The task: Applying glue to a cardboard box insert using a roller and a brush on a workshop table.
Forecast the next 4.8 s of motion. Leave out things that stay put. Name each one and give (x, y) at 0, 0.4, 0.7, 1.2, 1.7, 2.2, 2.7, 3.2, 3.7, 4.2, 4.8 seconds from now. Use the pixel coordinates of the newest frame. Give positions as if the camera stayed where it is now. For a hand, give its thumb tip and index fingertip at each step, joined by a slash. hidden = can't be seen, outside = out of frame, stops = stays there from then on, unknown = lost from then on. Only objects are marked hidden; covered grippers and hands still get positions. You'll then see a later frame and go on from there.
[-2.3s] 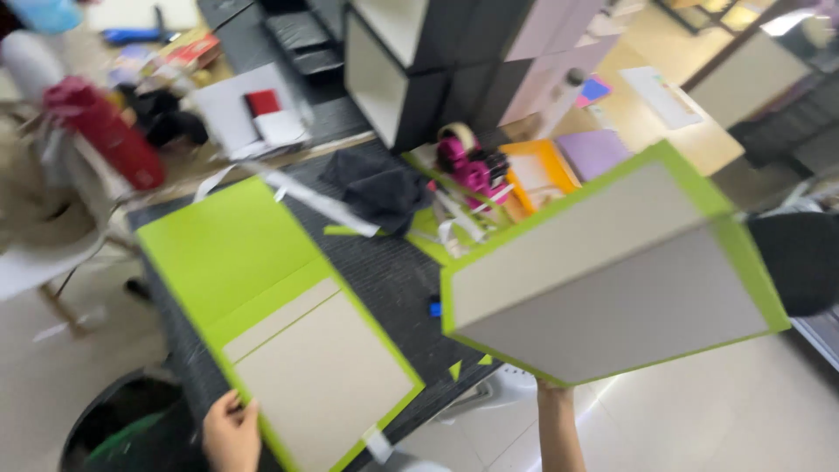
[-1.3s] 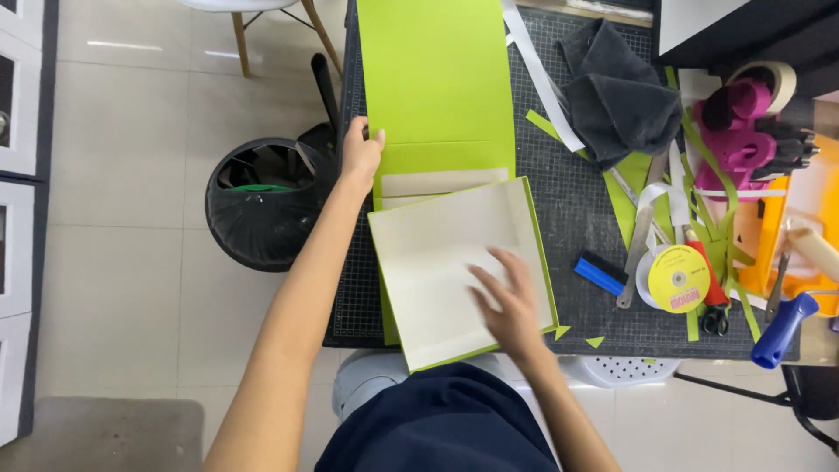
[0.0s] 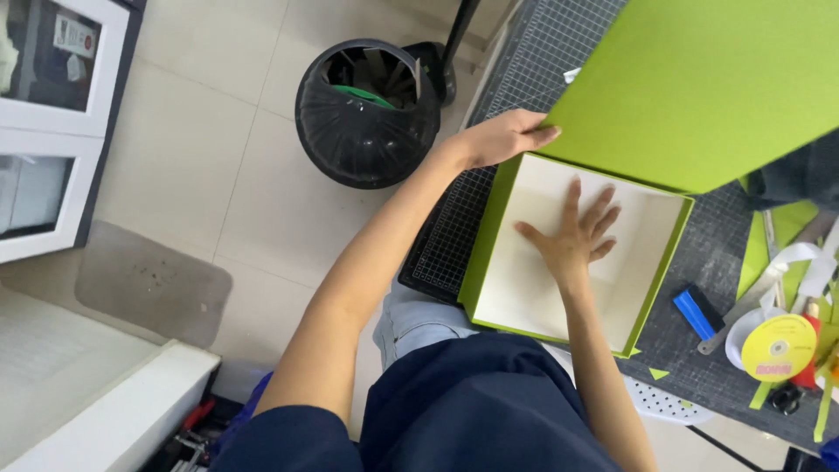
green box insert with white lining: (579, 252) (568, 258) (561, 255) (566, 254) (562, 248) (572, 254) (572, 256) (564, 248) (585, 253) (579, 257) (578, 244)
green folding box cover: (682, 111) (646, 121) (595, 89) (583, 85) (557, 23) (581, 22) (573, 16) (579, 128) (650, 130) (648, 136) (643, 136)
left hand: (550, 134)/(565, 136) (555, 174)/(565, 150) (552, 174)/(565, 144) (544, 177)/(567, 132) (531, 155)/(554, 112) (542, 167)/(572, 122) (536, 166)/(564, 120) (548, 171)/(562, 132) (566, 166)/(558, 148) (562, 165)/(560, 150) (560, 167)/(554, 157)
right hand: (517, 226)/(577, 181) (519, 225)/(580, 184) (517, 228)/(578, 180) (519, 232)/(582, 182) (520, 231)/(587, 183) (531, 236)/(592, 187) (530, 233)/(591, 187) (508, 222)/(574, 180) (518, 224)/(580, 183) (523, 242)/(559, 212) (611, 345)/(635, 352)

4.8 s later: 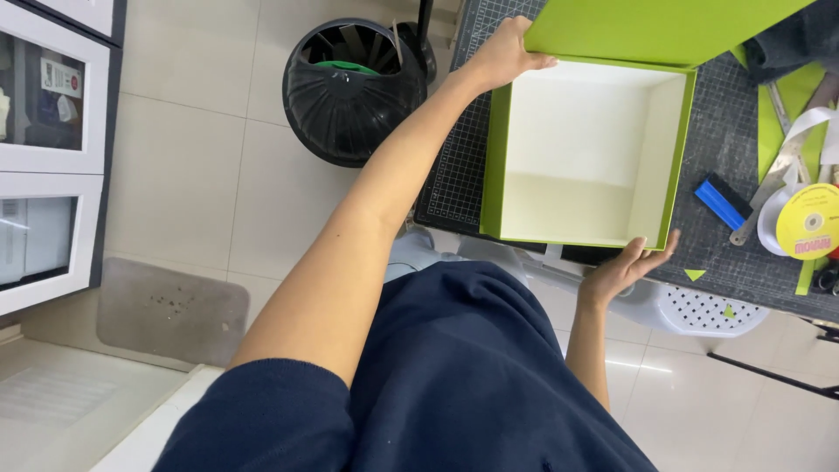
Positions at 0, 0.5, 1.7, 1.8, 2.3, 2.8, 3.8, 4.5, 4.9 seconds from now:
green box insert with white lining: (590, 153) (590, 153) (584, 148) (584, 152) (603, 140) (561, 109) stops
green folding box cover: (636, 29) (635, 32) (607, 3) outside outside outside stops
left hand: (558, 61)/(550, 54) (559, 60)/(554, 50) (562, 3)/outside outside outside (729, 3)/outside outside outside outside
right hand: (645, 242)/(672, 249) (583, 244)/(671, 235) (560, 247)/(579, 225) (565, 239)/(556, 235) (642, 232)/(646, 221) outside outside outside outside

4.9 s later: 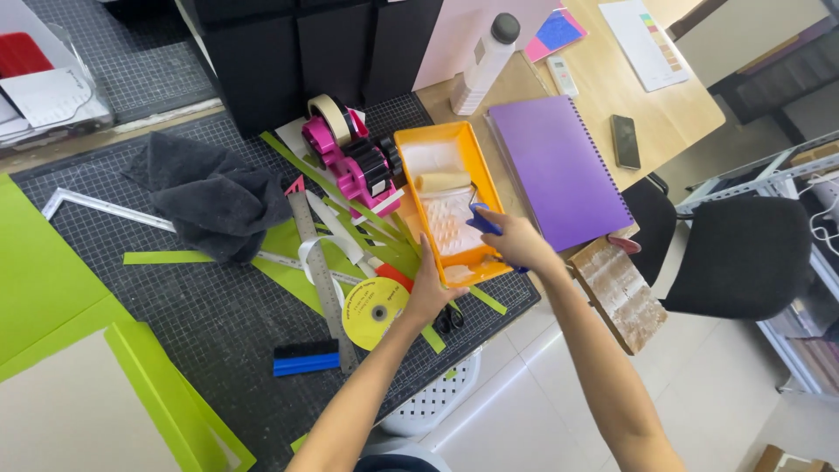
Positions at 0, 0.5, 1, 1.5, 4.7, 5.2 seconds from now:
glue roller with blue handle: (477, 210) (490, 212) (512, 263) (485, 208) hidden hidden
right hand: (481, 240)/(474, 210) (493, 248)/(484, 218) (517, 275)/(503, 247) (497, 238)/(487, 215) unknown

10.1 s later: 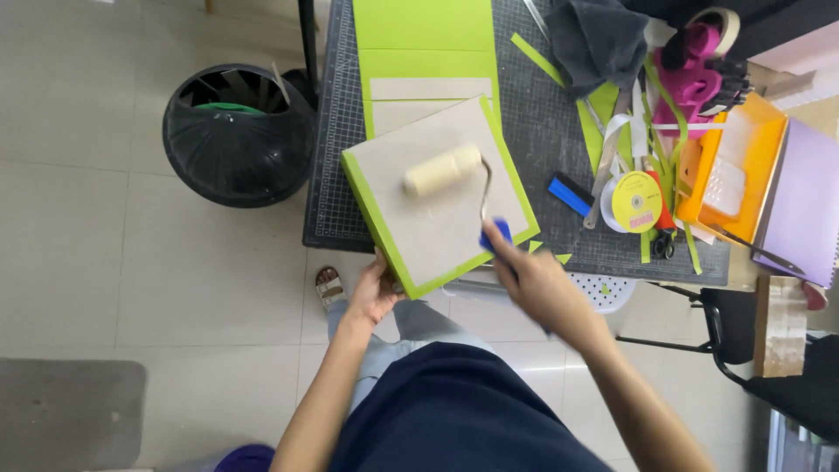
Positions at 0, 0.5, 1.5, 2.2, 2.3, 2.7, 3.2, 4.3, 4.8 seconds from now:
green box insert with white lining: (440, 194) (429, 203) (438, 204) (389, 203) (381, 202) (381, 203) (404, 201) (437, 201) (440, 198)
glue roller with blue handle: (492, 224) (532, 208) (551, 204) (754, 250) (803, 237) (792, 206) (786, 203) (526, 255) (453, 256)
left hand: (380, 247)/(401, 255) (377, 255)/(398, 260) (376, 250)/(398, 257) (354, 260)/(365, 252) (344, 266)/(354, 253) (376, 272)/(381, 266) (369, 282)/(377, 266) (357, 271)/(388, 270) (357, 271)/(387, 263)
right hand: (499, 268)/(483, 226) (538, 249)/(523, 211) (553, 235)/(541, 196) (759, 280)/(772, 242) (790, 258)/(801, 235) (792, 215)/(787, 203) (788, 206)/(786, 206) (556, 277)/(514, 250) (497, 276)/(456, 254)

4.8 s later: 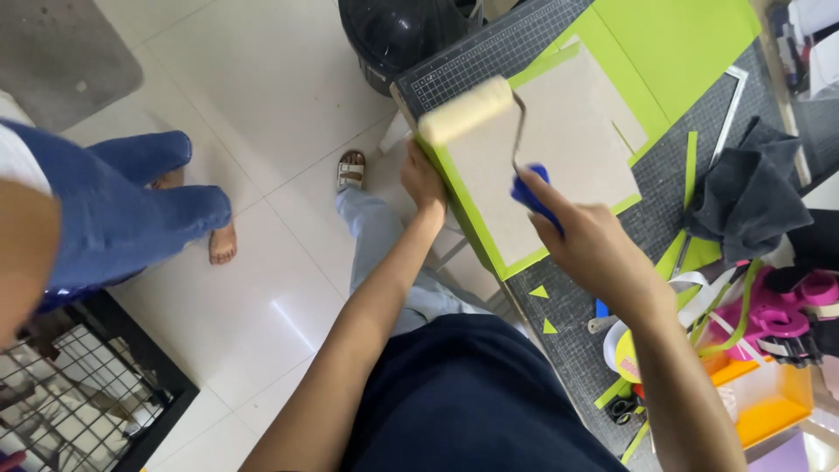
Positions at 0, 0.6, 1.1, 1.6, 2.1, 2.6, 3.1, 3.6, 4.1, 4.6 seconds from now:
glue roller with blue handle: (524, 174) (584, 274) (578, 276) (587, 307) (590, 306) (603, 331) (544, 212) (584, 290) (529, 156) (649, 318)
right hand: (542, 227)/(525, 178) (596, 314)/(575, 259) (585, 327)/(575, 274) (597, 360)/(587, 309) (598, 360)/(589, 309) (606, 377)/(595, 323) (555, 263)/(536, 214) (602, 341)/(578, 288) (541, 209)/(525, 164) (665, 361)/(645, 312)

